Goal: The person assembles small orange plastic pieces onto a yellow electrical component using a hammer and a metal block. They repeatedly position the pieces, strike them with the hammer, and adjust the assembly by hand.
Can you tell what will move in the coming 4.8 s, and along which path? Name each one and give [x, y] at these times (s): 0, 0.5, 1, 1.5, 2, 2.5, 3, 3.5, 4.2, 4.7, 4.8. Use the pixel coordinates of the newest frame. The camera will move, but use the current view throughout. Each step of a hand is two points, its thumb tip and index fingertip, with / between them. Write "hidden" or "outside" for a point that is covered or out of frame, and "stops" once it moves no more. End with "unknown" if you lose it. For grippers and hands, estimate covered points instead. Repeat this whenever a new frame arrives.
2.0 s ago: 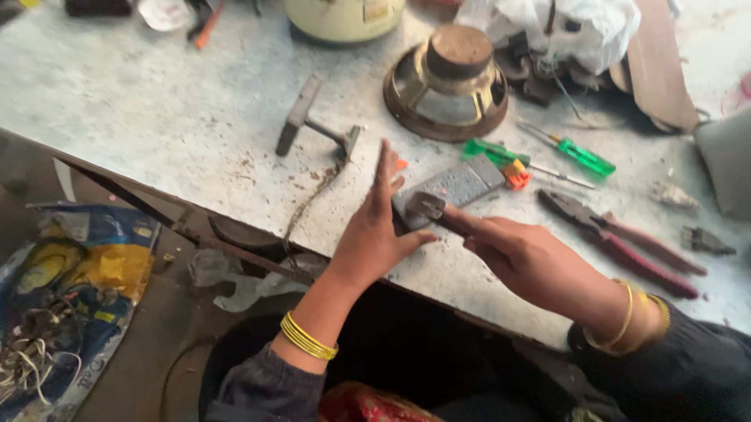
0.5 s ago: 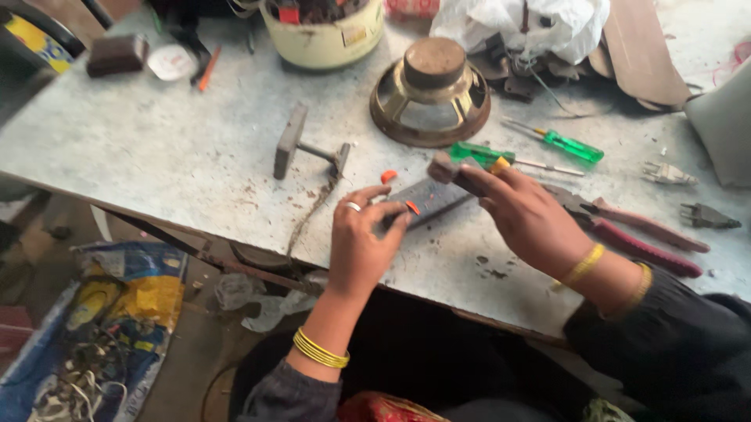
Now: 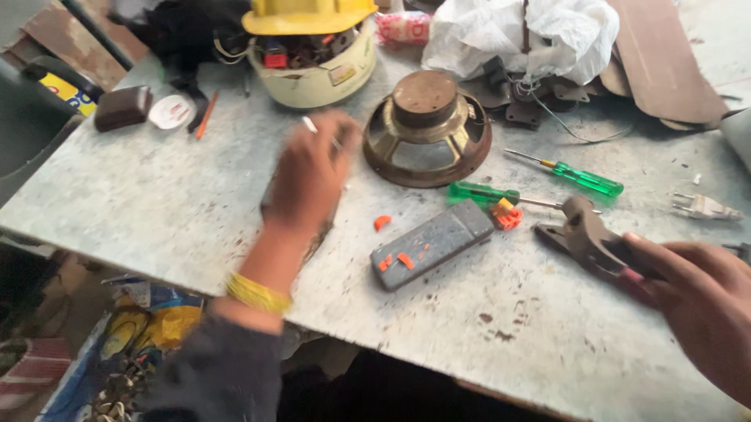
claw hammer with dark handle: [610, 252] [620, 245] [630, 226] [652, 291] [671, 327] stops
yellow electrical component with orange plastic: [506, 215] [506, 215] [506, 215] [513, 221] [513, 299] [510, 309] [506, 307] [507, 300] [516, 316] stops
left hand: [356, 139]/[348, 129] [317, 92]/[324, 79] [493, 218]/[505, 205] [513, 224]/[519, 209] [503, 312]/[501, 297] [511, 326]/[509, 303] [509, 326]/[506, 301] [496, 317]/[494, 291] [515, 332]/[512, 307] [513, 319]/[515, 309] [510, 319]/[510, 305]
right hand: [634, 284]/[628, 233] [648, 305]/[637, 261] [632, 279]/[617, 231] [603, 318]/[552, 282] [549, 337]/[541, 277] [522, 332]/[517, 299] [521, 329]/[515, 298] [523, 349]/[520, 287] [533, 323]/[517, 304] [533, 314]/[520, 311] [535, 313]/[516, 307]

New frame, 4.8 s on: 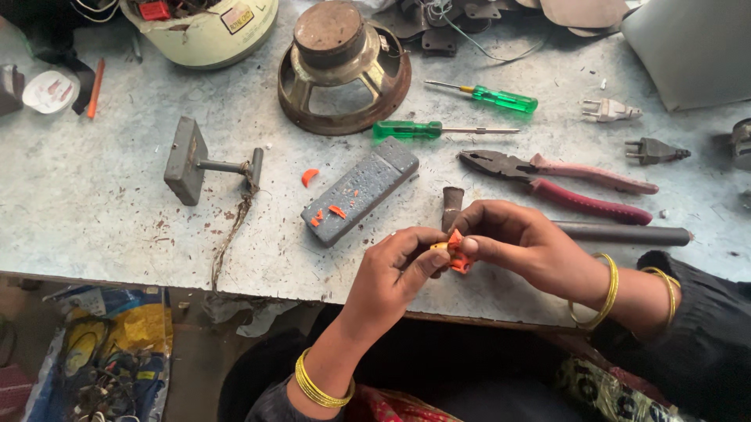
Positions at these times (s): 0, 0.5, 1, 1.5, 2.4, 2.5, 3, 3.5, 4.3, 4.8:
left hand: [443, 256]/[446, 241] [450, 262]/[442, 237] [430, 257]/[431, 241] [455, 284]/[433, 252] [443, 278]/[449, 232] [442, 279]/[451, 234] [436, 283]/[453, 238] [460, 297]/[445, 236] [435, 265]/[450, 250] [423, 252]/[430, 242]
right hand: [468, 246]/[451, 243] [459, 280]/[449, 243] [454, 278]/[456, 252] [472, 261]/[459, 240] [476, 268]/[472, 250] [477, 269]/[474, 250] [487, 271]/[474, 248] [479, 250]/[466, 230] [479, 266]/[465, 255] [474, 296]/[456, 239]

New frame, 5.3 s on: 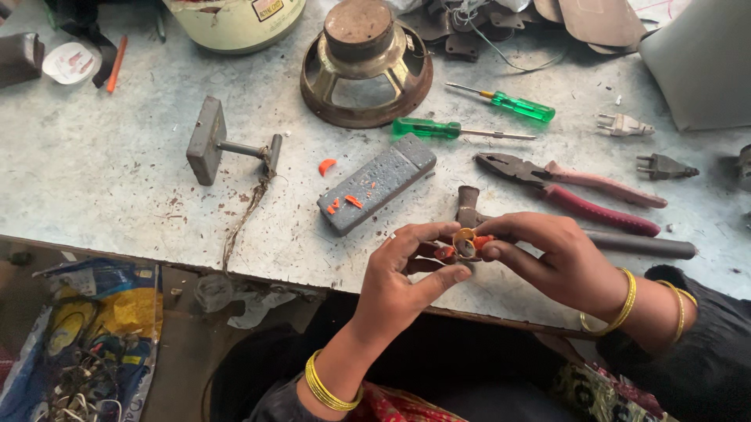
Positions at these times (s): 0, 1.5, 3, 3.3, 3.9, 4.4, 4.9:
claw hammer with dark handle: [596, 240] [596, 240] [442, 160] [436, 164] [481, 85] [490, 105] [432, 159]
yellow electrical component with orange plastic: [465, 245] [464, 249] [382, 179] [386, 175] [383, 173] stops
left hand: [468, 276]/[458, 232] [458, 269]/[449, 236] [375, 190]/[369, 177] [376, 190]/[371, 178] [374, 192]/[370, 178] [374, 191]/[369, 178] [370, 187]/[365, 174]
right hand: [488, 257]/[477, 233] [491, 272]/[473, 231] [454, 187]/[426, 135] [456, 194]/[413, 156] [487, 148]/[481, 119] [465, 177]/[444, 123] [442, 192]/[418, 139]

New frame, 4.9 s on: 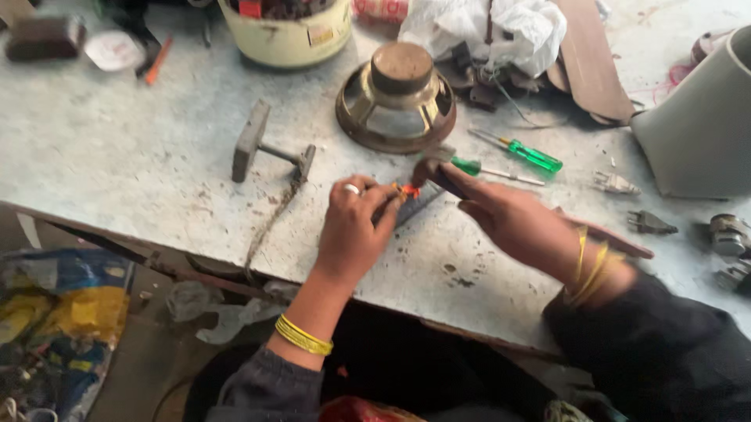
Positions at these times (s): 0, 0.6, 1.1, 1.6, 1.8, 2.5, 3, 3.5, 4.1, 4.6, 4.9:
claw hammer with dark handle: [458, 184] [494, 141] [484, 149] [484, 159] [534, 202] stops
yellow electrical component with orange plastic: [406, 191] [404, 194] [399, 190] [416, 201] [419, 215] [431, 225] [429, 217] [426, 216] [435, 223] [433, 219] [427, 216]
left hand: [396, 202]/[393, 190] [395, 205]/[391, 193] [392, 203]/[388, 196] [405, 214]/[399, 205] [418, 230]/[409, 219] [426, 239]/[419, 235] [421, 230]/[419, 220] [421, 230]/[420, 222] [420, 238]/[426, 228] [414, 236]/[423, 222] [420, 230]/[414, 219]
right hand: [461, 214]/[446, 166] [499, 185]/[494, 134] [494, 184]/[493, 135] [464, 203]/[463, 165] [434, 237]/[424, 205] [446, 213]/[434, 224] [445, 218]/[432, 204] [444, 216]/[428, 224] [452, 206]/[447, 234] [449, 214]/[440, 218] [442, 222]/[432, 205]

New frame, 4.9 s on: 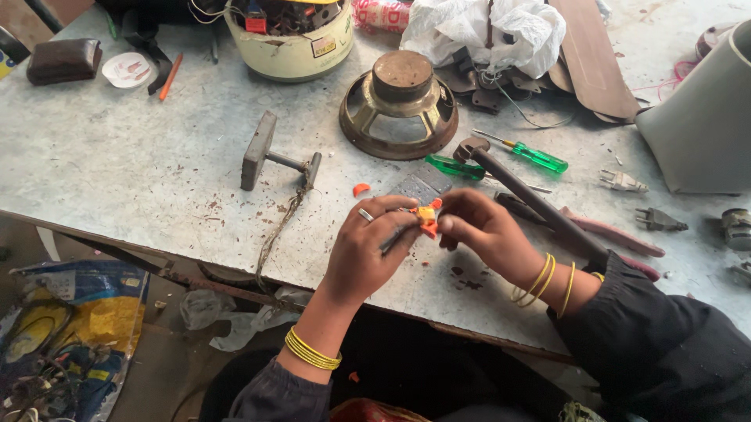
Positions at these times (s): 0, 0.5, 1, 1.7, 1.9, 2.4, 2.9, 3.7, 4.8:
claw hammer with dark handle: [536, 202] [536, 202] [483, 160] [512, 126] [461, 176] [457, 172] [500, 125] [513, 123] [527, 194]
yellow electrical component with orange plastic: [428, 217] [425, 225] [412, 202] [401, 189] [401, 189] [401, 189] [403, 190] [406, 191] [430, 224]
left hand: [422, 232]/[415, 220] [431, 243]/[415, 222] [410, 218]/[402, 208] [396, 200]/[389, 189] [395, 201]/[389, 189] [398, 199]/[389, 190] [400, 203]/[393, 195] [400, 203]/[393, 193] [430, 242]/[427, 226]
right hand: [443, 223]/[434, 207] [440, 233]/[439, 214] [461, 214]/[459, 172] [526, 166]/[524, 122] [474, 199]/[457, 153] [478, 204]/[447, 156] [493, 191]/[482, 131] [509, 186]/[498, 134] [437, 233]/[433, 215]

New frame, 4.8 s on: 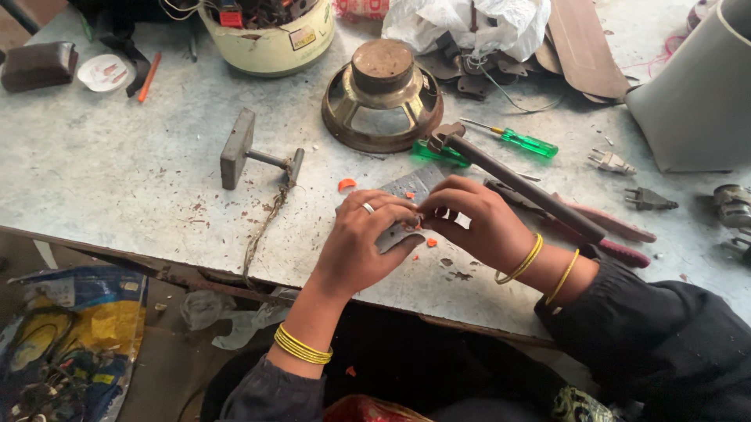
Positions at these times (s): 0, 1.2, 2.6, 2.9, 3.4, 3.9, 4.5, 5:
yellow electrical component with orange plastic: [417, 219] [420, 215] [419, 214] [413, 223] [413, 222] [416, 223] [416, 230] [426, 234]
right hand: [425, 228]/[420, 209] [427, 230]/[429, 210] [432, 226]/[423, 212] [433, 226]/[426, 220] [430, 233]/[418, 222] [434, 235]/[422, 208] [427, 240]/[426, 232] [433, 224]/[446, 247]

